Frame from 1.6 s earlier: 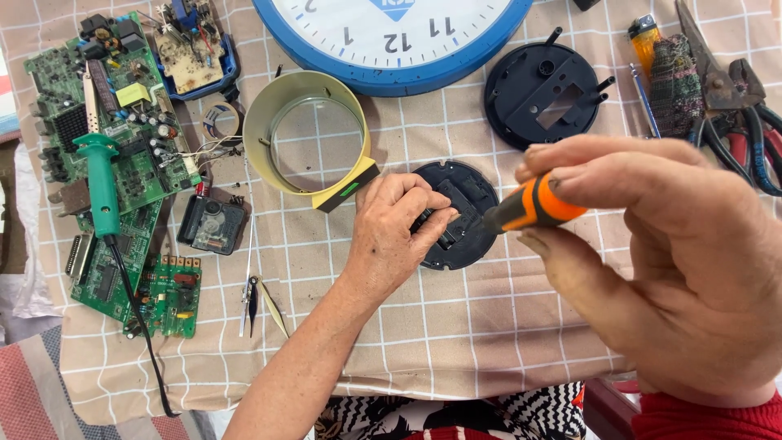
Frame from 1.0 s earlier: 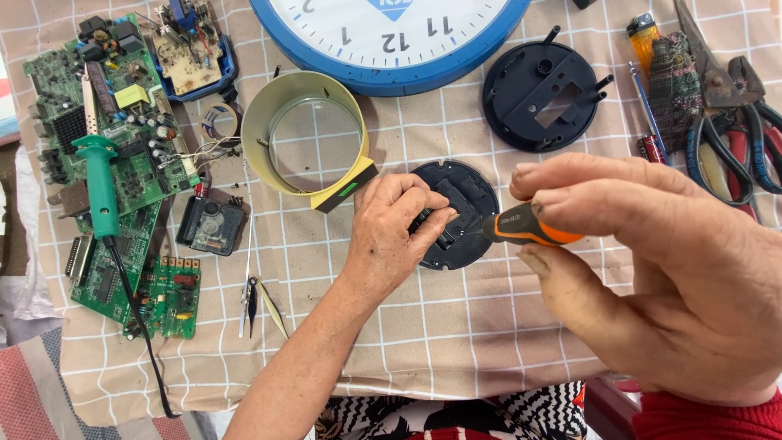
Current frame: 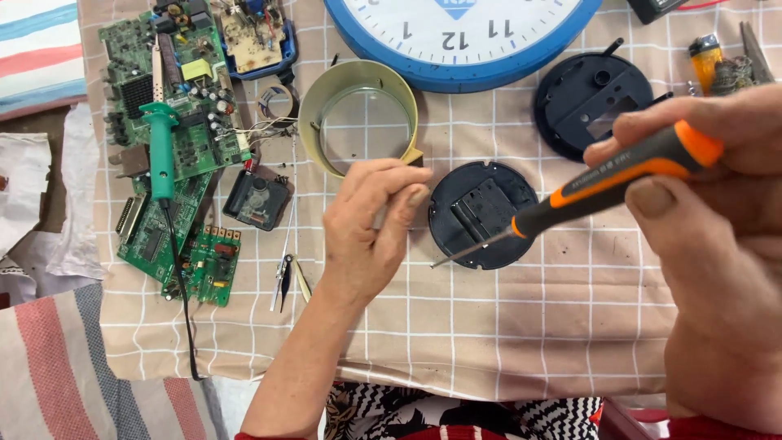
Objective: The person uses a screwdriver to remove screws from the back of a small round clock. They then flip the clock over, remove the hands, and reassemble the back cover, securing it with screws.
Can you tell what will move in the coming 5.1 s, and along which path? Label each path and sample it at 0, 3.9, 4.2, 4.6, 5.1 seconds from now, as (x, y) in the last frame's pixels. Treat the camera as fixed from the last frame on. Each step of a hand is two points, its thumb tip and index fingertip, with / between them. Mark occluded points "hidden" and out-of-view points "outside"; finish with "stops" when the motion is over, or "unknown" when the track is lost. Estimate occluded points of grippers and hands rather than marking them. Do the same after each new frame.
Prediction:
orange and black screwdriver: (586, 193) (557, 259) (557, 259) (557, 259) (570, 276)
left hand: (418, 191)/(425, 175) outside outside (482, 192)/(485, 175) (419, 174)/(420, 164)

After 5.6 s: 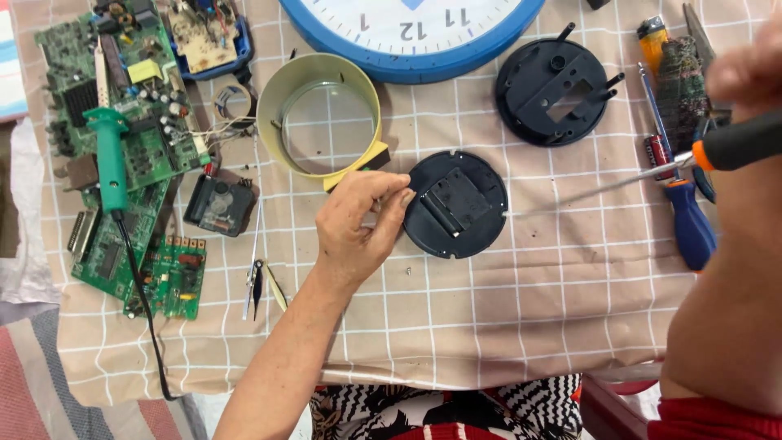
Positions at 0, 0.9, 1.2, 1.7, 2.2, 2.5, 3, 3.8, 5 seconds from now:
orange and black screwdriver: (723, 148) (515, 147) (505, 152) (504, 151) (504, 150) (503, 150) (515, 141) (530, 165) (534, 171)
small round clock with white face and black back: (453, 204) (456, 204) (454, 204) (452, 204) (450, 203) (452, 204) (450, 197) (458, 193) (405, 197)
left hand: (407, 191)/(404, 183) (482, 237)/(453, 165) (475, 229)/(453, 167) (471, 231)/(445, 166) (469, 228)/(447, 172) (469, 230)/(443, 167) (465, 220)/(422, 158) (474, 227)/(439, 159) (394, 212)/(411, 168)
right hand: (773, 91)/(757, 117) (496, 152)/(520, 153) (492, 157)/(508, 159) (492, 157)/(504, 158) (493, 157)/(501, 156) (493, 158)/(503, 157) (481, 144)/(498, 159) (492, 181)/(491, 151) (489, 182)/(505, 168)

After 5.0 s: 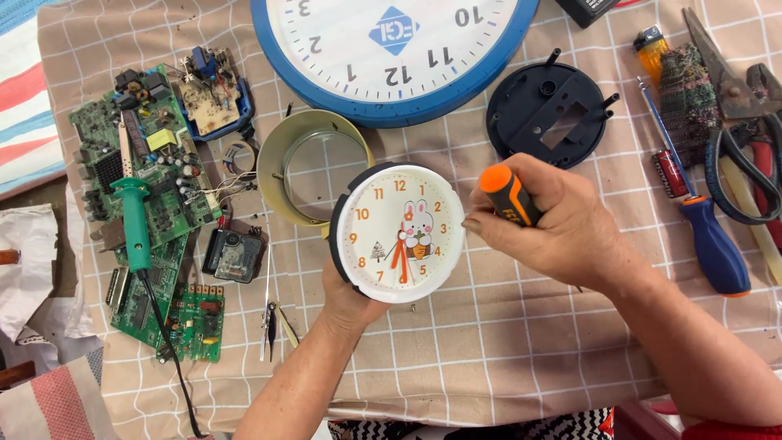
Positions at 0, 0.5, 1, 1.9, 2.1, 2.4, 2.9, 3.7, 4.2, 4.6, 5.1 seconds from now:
orange and black screwdriver: (518, 204) (500, 236) (488, 255) (490, 247) (488, 251) (483, 259) (487, 255) (488, 261) (495, 255) (483, 262) (494, 258)
small round clock with white face and black back: (398, 232) (425, 242) (434, 245) (440, 247) (442, 246) (440, 247) (443, 249) (437, 251) stops
left hand: (380, 255)/(401, 205) (386, 271)/(415, 209) (404, 274)/(413, 204) (428, 290)/(418, 199) (432, 286)/(425, 206) (425, 276)/(432, 225) (421, 273)/(437, 229) (406, 268)/(432, 234) (402, 263)/(431, 231) (405, 262)/(433, 232) (398, 257)/(432, 230)
right hand: (470, 220)/(484, 207) (466, 239)/(459, 220) (462, 256)/(454, 233) (464, 241)/(459, 223) (468, 244)/(458, 225) (466, 250)/(450, 232) (471, 245)/(453, 226) (463, 251)/(453, 241) (470, 250)/(463, 246) (463, 252)/(454, 246) (466, 245)/(459, 245)

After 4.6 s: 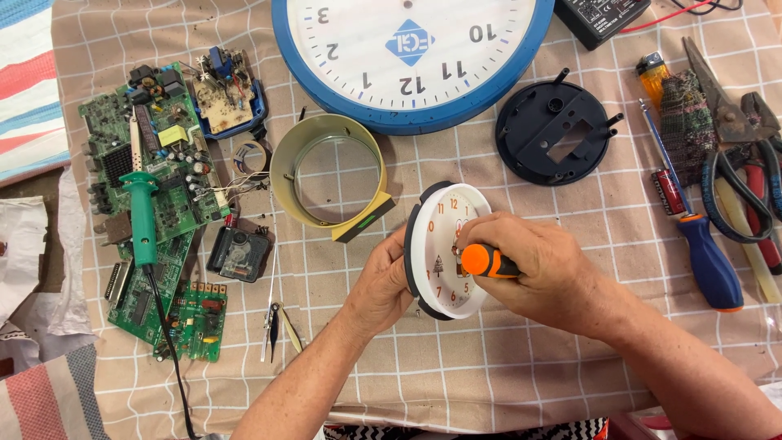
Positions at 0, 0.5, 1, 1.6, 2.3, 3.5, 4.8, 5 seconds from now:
orange and black screwdriver: (494, 263) (505, 259) (490, 268) (498, 244) (508, 229) (525, 227) (521, 203) (520, 204)
small round clock with white face and black back: (447, 251) (443, 248) (446, 252) (444, 248) (450, 253) (442, 239) stops
left hand: (417, 260)/(442, 234) (410, 255)/(441, 231) (410, 257)/(435, 241) (415, 263)/(436, 231) (421, 271)/(444, 225) (411, 266)/(429, 224) (389, 258)/(435, 217) (424, 266)/(442, 226)
right hand: (474, 253)/(466, 245) (478, 246)/(472, 245) (469, 255)/(468, 256) (469, 241)/(476, 230) (465, 248)/(479, 235) (478, 231)/(489, 224) (477, 216)/(483, 188) (476, 217)/(482, 191)

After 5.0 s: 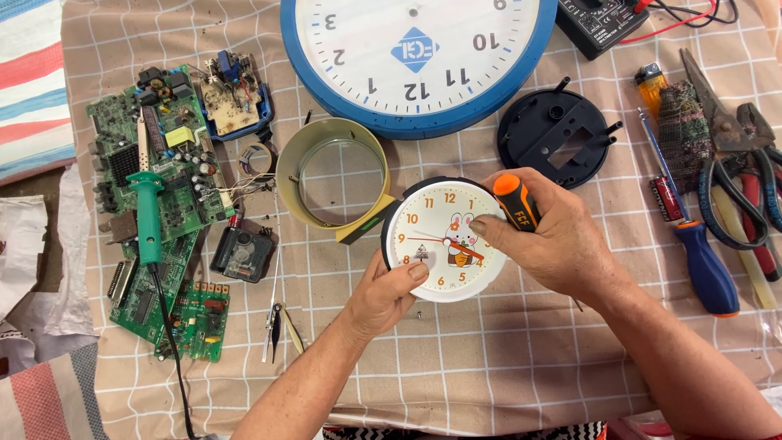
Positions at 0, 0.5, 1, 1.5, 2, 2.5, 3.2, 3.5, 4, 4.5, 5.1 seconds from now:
orange and black screwdriver: (522, 210) (517, 181) (487, 179) (500, 195) stops
left hand: (426, 270)/(443, 231) (422, 274)/(417, 247) (430, 257)/(429, 237) (434, 253)/(436, 214) (432, 263)/(424, 204) (431, 256)/(423, 198) (435, 274)/(419, 198) (445, 284)/(427, 210) (436, 267)/(437, 207) (425, 272)/(424, 212) (427, 260)/(435, 208)
right hand: (478, 222)/(484, 196) (494, 189)/(499, 154) (497, 182)/(490, 162) (452, 226)/(449, 230) (448, 238)/(446, 240) (453, 230)/(438, 242) (447, 231)/(447, 234) (457, 242)/(460, 245) (450, 237)/(449, 236) (462, 242)/(461, 249) (457, 236)/(452, 238)

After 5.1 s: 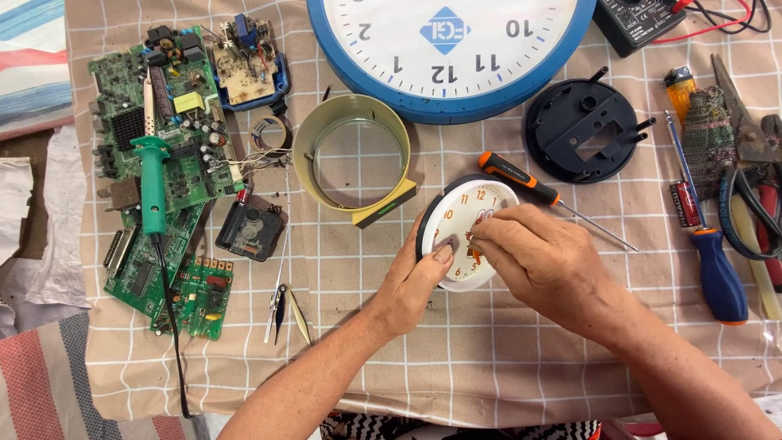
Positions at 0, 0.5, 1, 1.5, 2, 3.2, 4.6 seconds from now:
small round clock with white face and black back: (467, 232) (464, 231) (467, 232) (466, 230) (465, 230) (470, 208) (458, 205)
left hand: (447, 251)/(458, 198) (446, 244)/(461, 197) (445, 247)/(465, 199) (444, 257)/(450, 196) (441, 250)/(451, 195) (473, 254)/(427, 182) (472, 247)/(428, 175)
right hand: (481, 229)/(475, 230) (485, 229)/(468, 237) (476, 232)/(473, 235) (482, 232)/(478, 234) (478, 229)/(475, 231) (508, 193)/(473, 186) (455, 262)/(466, 204)

